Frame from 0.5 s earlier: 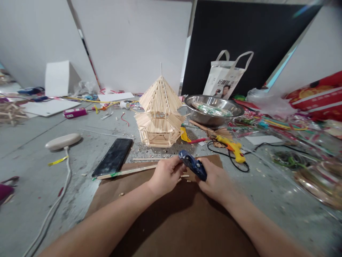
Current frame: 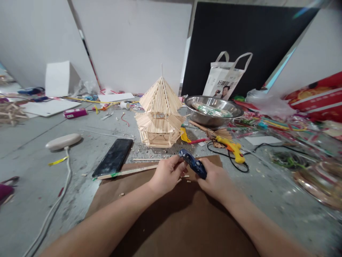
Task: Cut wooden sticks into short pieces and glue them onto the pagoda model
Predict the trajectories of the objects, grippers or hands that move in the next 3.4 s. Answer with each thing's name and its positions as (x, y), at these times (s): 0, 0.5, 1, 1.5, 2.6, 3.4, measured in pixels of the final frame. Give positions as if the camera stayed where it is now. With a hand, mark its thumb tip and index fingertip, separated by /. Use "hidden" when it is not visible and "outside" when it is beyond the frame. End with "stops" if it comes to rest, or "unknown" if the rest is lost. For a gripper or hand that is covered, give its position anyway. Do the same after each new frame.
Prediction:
blue cutting pliers: (197, 166) (198, 164) (198, 164) (196, 165) (205, 160) (204, 159)
yellow hot glue gun: (232, 148) (232, 148) (232, 148) (232, 148) (232, 148) (231, 140)
short wooden stick piece: (182, 160) (183, 159) (181, 157) (180, 159) (182, 155) (171, 147)
left hand: (186, 163)/(186, 168) (186, 160)/(185, 167) (185, 159)/(186, 165) (185, 163)/(187, 167) (183, 158)/(181, 165) (170, 151)/(171, 155)
right hand: (199, 173)/(197, 166) (200, 170)/(198, 159) (200, 170)/(197, 156) (200, 171)/(196, 159) (196, 163)/(206, 156) (234, 147)/(235, 151)

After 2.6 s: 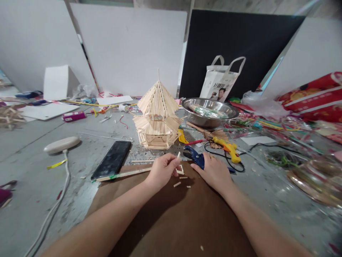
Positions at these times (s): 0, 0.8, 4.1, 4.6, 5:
yellow hot glue gun: (228, 147) (226, 141) hidden (217, 137) (217, 137)
short wooden stick piece: (178, 156) (168, 148) (172, 150) (171, 150) (179, 133)
left hand: (180, 158)/(179, 166) (167, 152)/(169, 157) (172, 153)/(170, 159) (171, 153)/(169, 159) (172, 154)/(172, 158)
right hand: (193, 164)/(203, 157) (229, 147)/(231, 152) unknown

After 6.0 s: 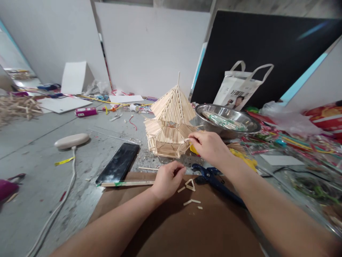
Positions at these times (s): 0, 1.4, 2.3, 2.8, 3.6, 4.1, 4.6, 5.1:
left hand: (184, 169)/(185, 172) (184, 170)/(186, 172) (184, 170)/(185, 173) (185, 170)/(186, 173) (190, 180)/(188, 182) (193, 196)/(186, 190) (183, 188)/(186, 187) (175, 192)/(175, 186)
right hand: (192, 138)/(188, 141) (191, 140)/(189, 142) (191, 140)/(189, 142) (192, 141)/(191, 137) (204, 154)/(202, 150) (207, 183)/(204, 183) (203, 191)/(198, 190) (203, 191)/(199, 191)

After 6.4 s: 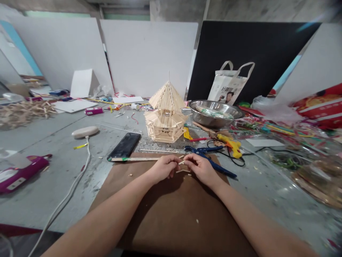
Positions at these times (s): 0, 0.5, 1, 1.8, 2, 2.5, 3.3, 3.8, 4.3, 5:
blue cutting pliers: (202, 154) (202, 154) (203, 155) (201, 143) (198, 147) (205, 150) (192, 158) stops
short wooden stick piece: (181, 163) (178, 164) (176, 157) (175, 152) (177, 153) (182, 159) (177, 153) (174, 154) stops
left hand: (178, 164)/(182, 165) (182, 164)/(179, 169) (178, 159)/(177, 163) (176, 154)/(176, 158) (178, 156)/(178, 160) (185, 162)/(183, 167) (177, 155)/(179, 156) (176, 159)/(179, 163) (175, 163)/(180, 165) (175, 163)/(179, 165)
right hand: (185, 162)/(183, 162) (190, 158)/(190, 156) (205, 162)/(209, 161) (198, 154)/(203, 146) (194, 159)/(193, 158) (198, 168)/(189, 154) (194, 167)/(192, 153) (193, 169)/(190, 155) stops

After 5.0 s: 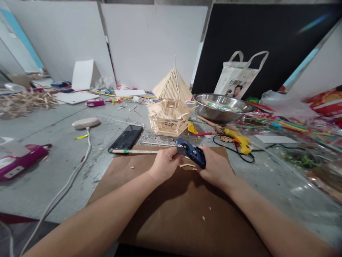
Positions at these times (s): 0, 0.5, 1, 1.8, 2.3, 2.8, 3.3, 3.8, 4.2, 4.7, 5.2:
blue cutting pliers: (195, 153) (195, 154) (199, 150) (194, 154) (194, 154) (194, 154) (194, 155) (195, 155) (200, 148) (195, 154) (194, 154)

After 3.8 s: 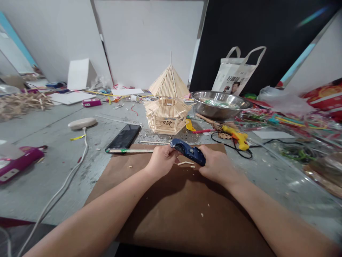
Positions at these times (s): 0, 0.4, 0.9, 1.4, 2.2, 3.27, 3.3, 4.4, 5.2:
blue cutting pliers: (193, 153) (198, 146) (192, 151) (192, 152) (192, 152) (192, 152) (192, 152) (191, 152) (198, 143)
right hand: (200, 162)/(197, 152) (203, 159)/(200, 145) (198, 162)/(195, 148) (199, 162)/(196, 150) (198, 163)/(195, 152) (198, 161)/(196, 153) (198, 161)/(196, 152) (198, 163)/(195, 152) (202, 155)/(203, 144)

